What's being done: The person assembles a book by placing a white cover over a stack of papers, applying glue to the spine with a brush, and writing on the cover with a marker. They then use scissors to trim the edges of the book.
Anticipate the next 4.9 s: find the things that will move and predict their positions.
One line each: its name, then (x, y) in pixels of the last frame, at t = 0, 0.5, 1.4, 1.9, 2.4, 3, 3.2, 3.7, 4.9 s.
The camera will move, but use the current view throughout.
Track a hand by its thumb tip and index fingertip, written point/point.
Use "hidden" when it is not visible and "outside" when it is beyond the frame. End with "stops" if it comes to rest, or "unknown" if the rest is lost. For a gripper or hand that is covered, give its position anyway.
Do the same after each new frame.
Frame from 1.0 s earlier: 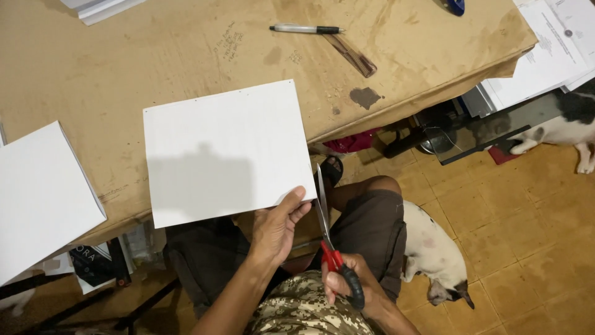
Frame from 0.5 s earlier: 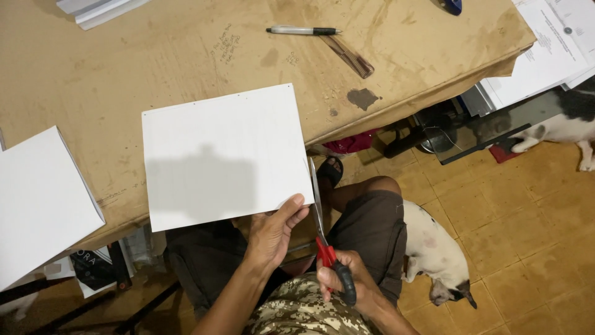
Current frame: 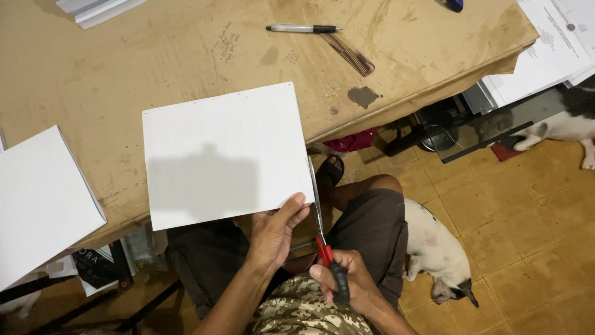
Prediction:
thin white stapled booklet: (226, 154) (225, 154) (238, 178) (240, 179) (243, 194) (243, 202) (243, 202) (247, 214) (202, 129)
red and black handled scissors: (324, 244) (322, 247) (328, 242) (329, 244) (333, 237) (334, 244) (335, 247) (335, 233) (361, 220)
left hand: (301, 198)/(292, 186) (301, 198)/(298, 198) (283, 223)/(287, 225) (284, 225)/(284, 226) (288, 240)/(288, 234) (289, 249)/(276, 227) (287, 248)/(281, 231) (289, 264)/(270, 242) (123, 116)/(143, 99)
right hand: (312, 267)/(323, 281) (312, 272)/(331, 282) (312, 263)/(326, 275) (312, 265)/(332, 278) (316, 258)/(317, 260) (315, 267)/(309, 259) (315, 272)/(312, 269) (318, 255)/(313, 247) (344, 236)/(355, 253)

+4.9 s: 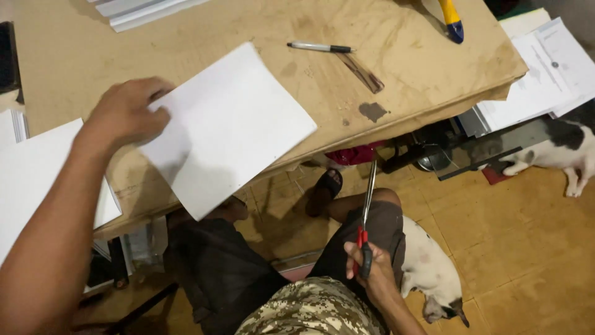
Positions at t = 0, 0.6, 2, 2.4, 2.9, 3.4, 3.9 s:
thin white stapled booklet: (226, 130) (260, 142) (259, 147) (271, 152) stops
red and black handled scissors: (363, 228) (361, 229) (356, 233) (348, 245) (340, 243) stops
left hand: (157, 113)/(174, 99) (300, 219)/(308, 219) (297, 190)/(283, 179) (325, 198)/(316, 190) (321, 200)/(319, 202) (324, 198)/(308, 180) (322, 200)/(322, 201)
right hand: (347, 242)/(357, 259) (345, 242)/(347, 253) (336, 248)/(346, 257) (343, 265)/(342, 281) (331, 264)/(333, 273) (325, 262)/(334, 277) (328, 262)/(338, 279)

